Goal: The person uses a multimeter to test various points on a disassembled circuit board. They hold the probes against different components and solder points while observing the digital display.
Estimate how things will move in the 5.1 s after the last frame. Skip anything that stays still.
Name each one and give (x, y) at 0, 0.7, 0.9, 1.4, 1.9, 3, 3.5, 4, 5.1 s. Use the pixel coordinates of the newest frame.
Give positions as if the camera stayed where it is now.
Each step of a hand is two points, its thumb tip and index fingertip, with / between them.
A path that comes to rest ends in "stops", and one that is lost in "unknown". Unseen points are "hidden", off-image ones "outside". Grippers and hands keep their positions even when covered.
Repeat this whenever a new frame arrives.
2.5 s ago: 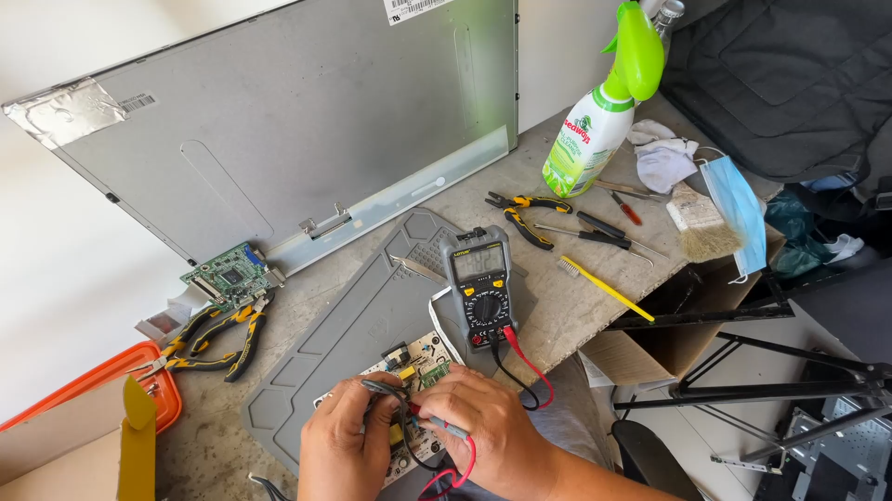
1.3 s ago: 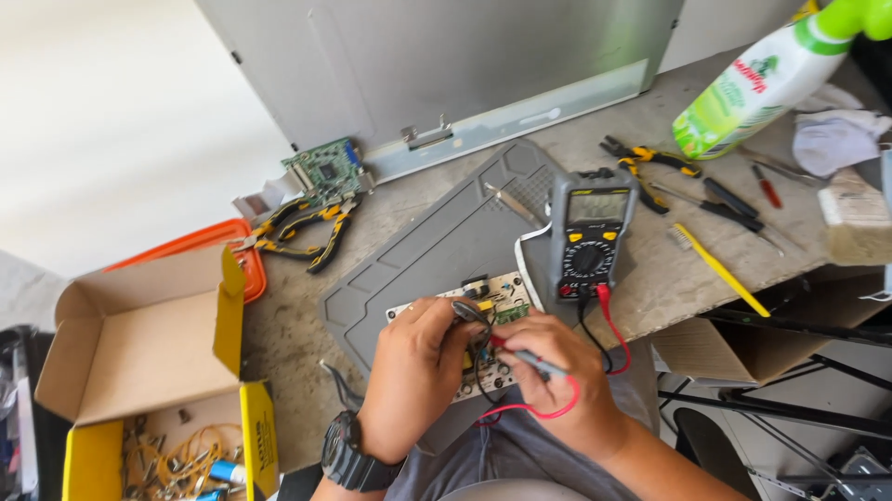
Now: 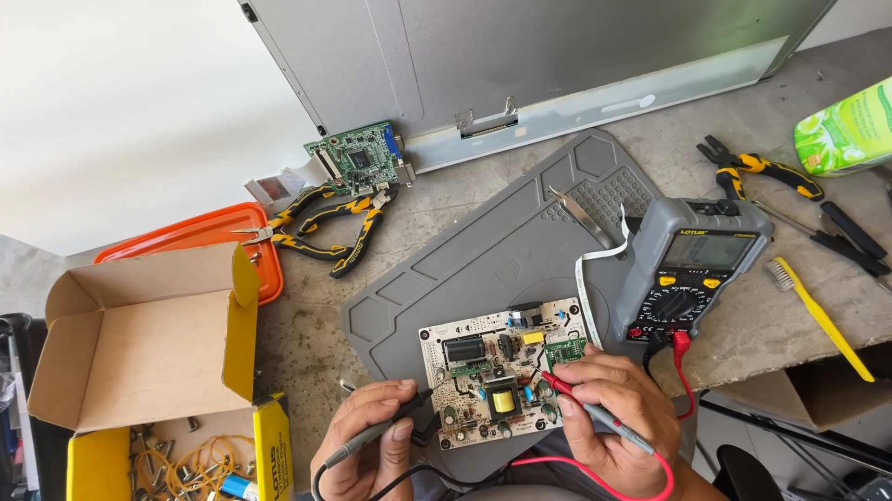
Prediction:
red-tipped multimeter probe: (595, 411) (594, 410) (596, 413) (596, 410) (597, 413) (641, 476) (614, 482) (595, 486) (599, 481)
black-tipped multimeter probe: (379, 427) (377, 429) (379, 428) (393, 425) (474, 452) (546, 417) (551, 406) (546, 409) (543, 405)
left hand: (401, 413)/(396, 406) (401, 421)/(397, 406) (404, 419)/(400, 408) (416, 418)/(408, 408) (493, 458)/(494, 433) (549, 421)/(554, 410) (556, 416)/(552, 405) (552, 417)/(550, 419) (548, 412)/(549, 405)
right hand: (564, 401)/(576, 393) (566, 399)/(577, 392) (565, 401)/(577, 394) (564, 397)/(574, 391) (565, 401)/(576, 395) (607, 464)/(608, 451) (580, 466)/(585, 456) (569, 472)/(567, 455) (576, 467)/(572, 453)

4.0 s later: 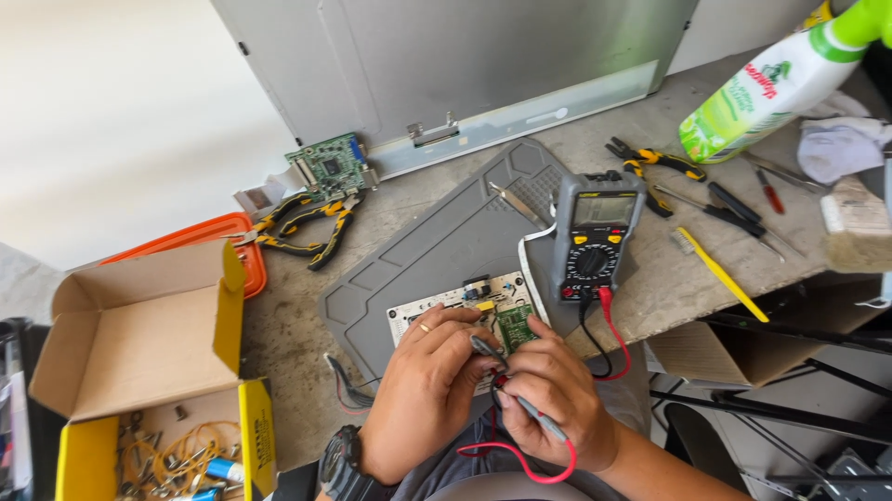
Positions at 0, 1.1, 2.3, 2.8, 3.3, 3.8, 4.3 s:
red-tipped multimeter probe: (531, 409) (534, 403) (534, 400) (544, 401) (560, 384) (556, 382) (553, 381)
black-tipped multimeter probe: (486, 349) (485, 349) (484, 348) (487, 350) (462, 362) (474, 363) (481, 365)
left hand: (491, 355)/(491, 359) (489, 353)/(491, 350) (488, 353)/(492, 350) (492, 354)/(495, 352) (474, 368)/(477, 363) stops
right hand: (508, 398)/(508, 389) (513, 392)/(511, 386) (515, 390)/(514, 384) (523, 393)/(518, 384) (533, 377)/(536, 371) (528, 376)/(530, 369) (530, 375)/(528, 373)

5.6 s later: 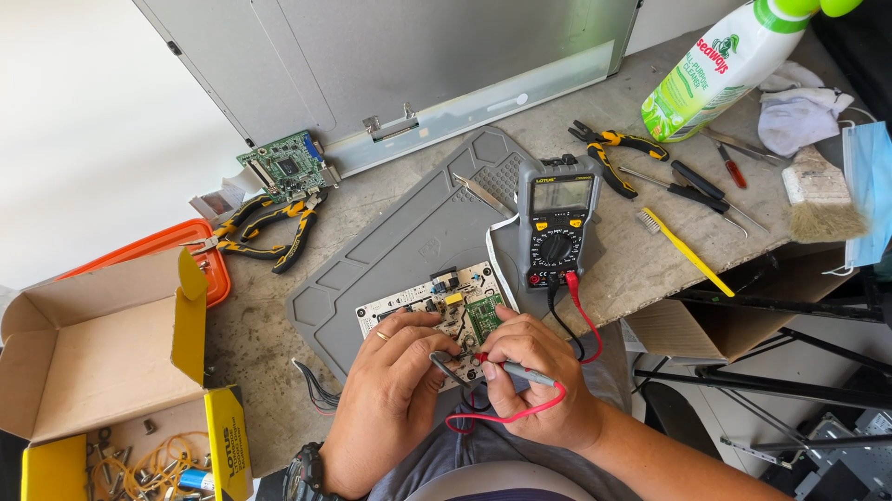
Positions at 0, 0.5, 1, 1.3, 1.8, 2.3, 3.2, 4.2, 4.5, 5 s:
red-tipped multimeter probe: (514, 369) (516, 369) (514, 370) (516, 368) (522, 359) (524, 357) (524, 356) (533, 345) stops
black-tipped multimeter probe: (445, 358) (442, 358) (441, 357) (441, 358) (440, 358) (440, 357) (440, 357) (404, 379) (382, 408) (394, 396)
left hand: (436, 357)/(452, 351) (433, 358)/(451, 351) (436, 358)/(452, 352) (435, 358)/(451, 351) (434, 357)/(451, 353) (434, 357)/(452, 352) (434, 357)/(451, 353) (419, 379)/(428, 366) (406, 400)/(401, 390) (417, 389)/(415, 378)
right hand: (491, 364)/(492, 365) (490, 363)/(492, 366) (491, 364)/(492, 365) (491, 359)/(493, 363) (496, 355)/(496, 356) (496, 352)/(499, 356) (495, 352)/(498, 355) (502, 345)/(502, 345) stops

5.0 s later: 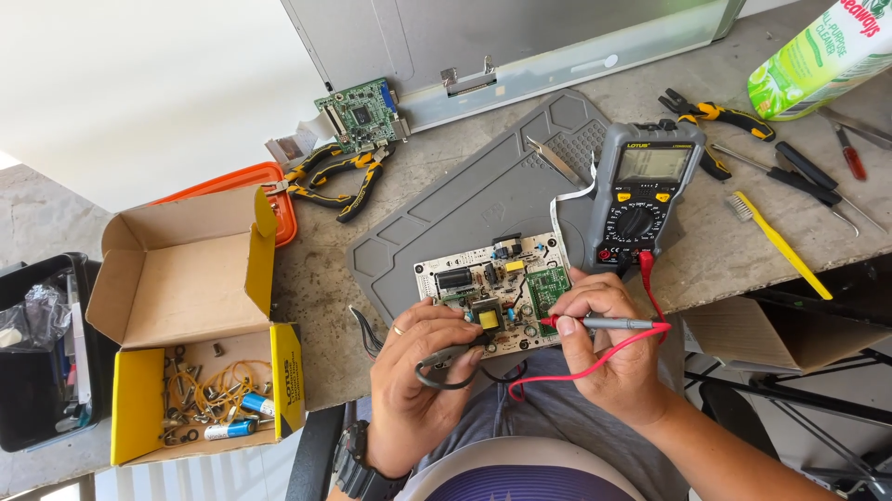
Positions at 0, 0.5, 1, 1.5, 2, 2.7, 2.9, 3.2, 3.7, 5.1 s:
red-tipped multimeter probe: (596, 321) (598, 322) (594, 321) (592, 320) (593, 319) (593, 318) (594, 318) (593, 317) (592, 317) (606, 367)
black-tipped multimeter probe: (453, 352) (478, 341) (485, 336) (487, 338) (486, 336) (482, 336) (482, 335) (481, 334) (480, 334) (474, 296)
left hand: (477, 349)/(475, 337) (496, 337)/(495, 329) (498, 335)/(499, 326) (498, 336)/(501, 327) (502, 338)/(498, 325) (498, 337)/(496, 323) (499, 336)/(497, 323) (501, 335)/(495, 324) (500, 335)/(494, 324) (482, 312)/(495, 310)
right hand: (564, 318)/(564, 320) (565, 317)/(565, 320) (563, 317)/(562, 317) (560, 316)/(559, 316) (565, 312)/(564, 318) (564, 311)/(564, 319) (565, 312)/(563, 320) (564, 314)/(563, 319) (565, 313)/(563, 320) (572, 360)/(574, 353)

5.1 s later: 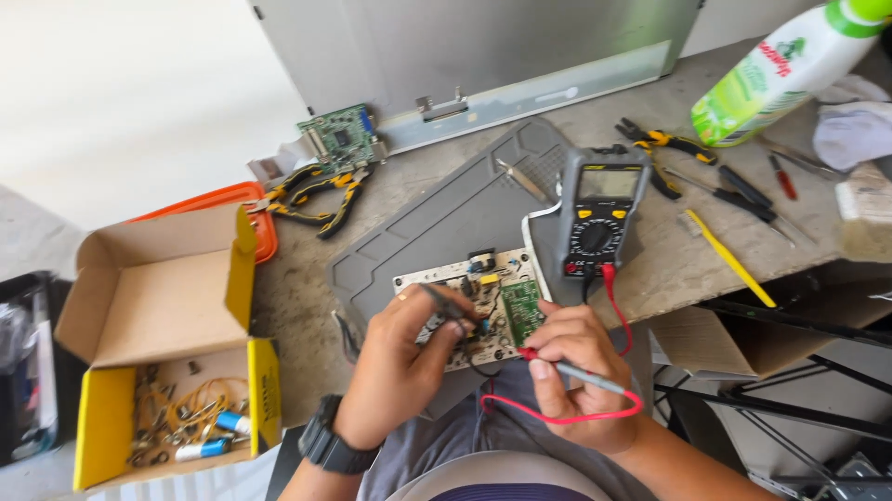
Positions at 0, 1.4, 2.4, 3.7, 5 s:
red-tipped multimeter probe: (571, 370) (525, 376) (524, 376) (497, 380) (498, 375)
black-tipped multimeter probe: (449, 306) (475, 293) (478, 292) (476, 296) (471, 296)
left hand: (456, 321)/(469, 319) (485, 311)/(453, 328) (484, 310)/(459, 325) (481, 311)/(468, 323) (474, 312)/(453, 325)
right hand: (540, 364)/(542, 358) (503, 368)/(502, 355) (506, 366)/(503, 358) (497, 391)/(487, 376) (495, 401)/(482, 376)

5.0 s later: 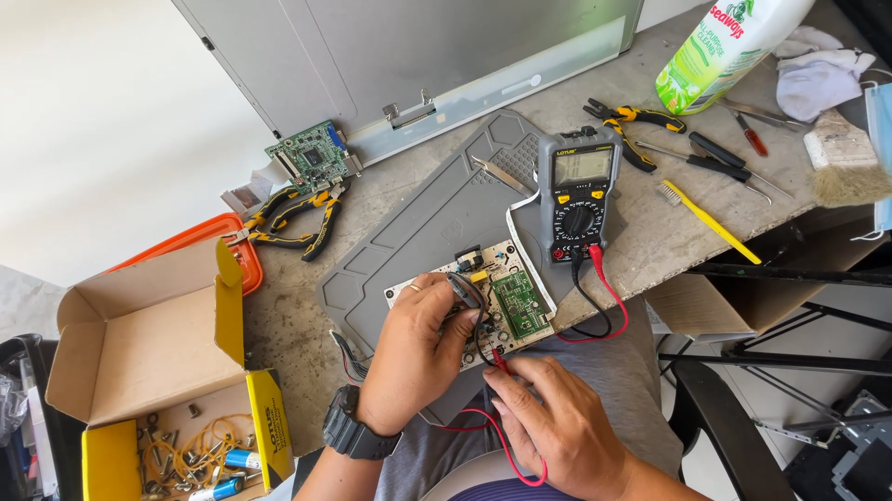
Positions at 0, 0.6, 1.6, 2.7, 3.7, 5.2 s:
left hand: (471, 309)/(452, 326) (473, 310)/(451, 328) (472, 312)/(480, 312) (465, 317)/(468, 321) (476, 318)/(469, 325) (476, 317)/(460, 331)

